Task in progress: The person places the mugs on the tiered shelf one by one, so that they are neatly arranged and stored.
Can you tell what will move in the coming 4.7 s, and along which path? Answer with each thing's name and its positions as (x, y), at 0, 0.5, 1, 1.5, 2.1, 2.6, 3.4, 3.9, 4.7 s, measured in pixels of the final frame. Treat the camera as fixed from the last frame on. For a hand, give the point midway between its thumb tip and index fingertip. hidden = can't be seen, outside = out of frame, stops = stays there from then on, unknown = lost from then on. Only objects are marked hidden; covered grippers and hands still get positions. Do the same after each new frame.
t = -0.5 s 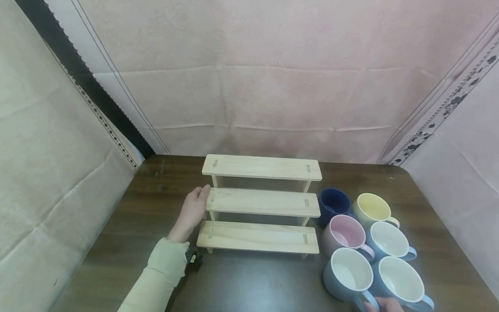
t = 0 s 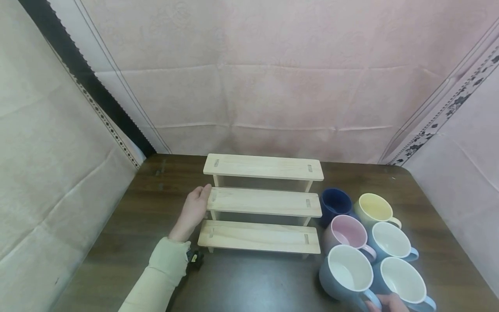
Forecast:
light blue mug with white inside: hidden (340, 257) (318, 227) (297, 205) (278, 184) (269, 176) (261, 161) (256, 157) (250, 152)

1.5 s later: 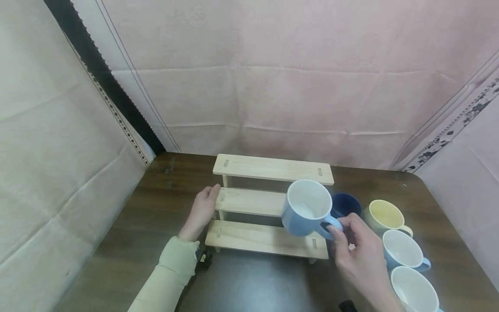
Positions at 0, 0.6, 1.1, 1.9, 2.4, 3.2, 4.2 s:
light blue mug with white inside: (306, 208) (288, 187) (279, 178) (272, 163) (267, 159) (261, 154) (254, 152)
right hand: (329, 229) (307, 204) (300, 193) (291, 177) (283, 172) (276, 166) (268, 163)

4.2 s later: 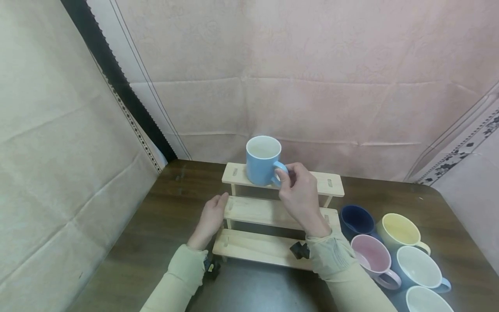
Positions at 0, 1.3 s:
right hand: (277, 171) (291, 181)

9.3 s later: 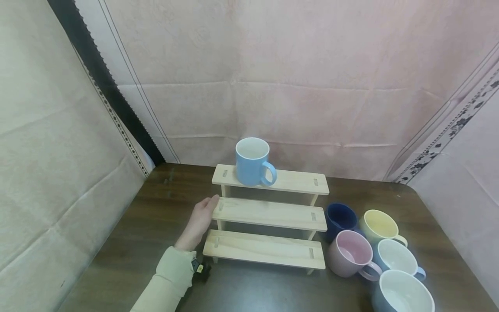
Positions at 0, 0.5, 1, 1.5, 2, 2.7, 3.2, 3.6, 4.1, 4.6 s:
light blue mug with white inside: hidden hidden hidden (380, 244) (359, 220) (339, 193) (326, 182) (317, 177) (311, 173) (306, 169)

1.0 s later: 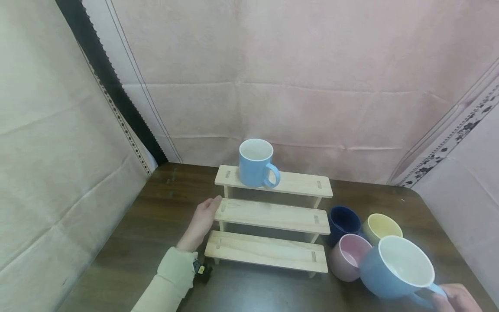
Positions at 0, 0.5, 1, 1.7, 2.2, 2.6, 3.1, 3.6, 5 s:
light blue mug with white inside: hidden (384, 249) (363, 224) (343, 196) (329, 184) (321, 179) (314, 175) (309, 171) (298, 166)

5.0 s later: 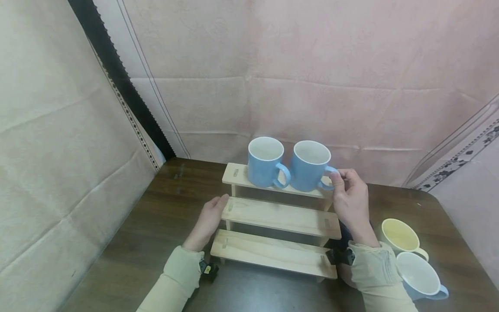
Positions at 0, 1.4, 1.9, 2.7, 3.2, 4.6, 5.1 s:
pink mug: (365, 267) (365, 267) (365, 267) (365, 267) (365, 267) (373, 272) (373, 274)
right hand: (331, 175) (422, 233) (417, 254) (405, 277) (386, 281) (387, 295) (385, 298)

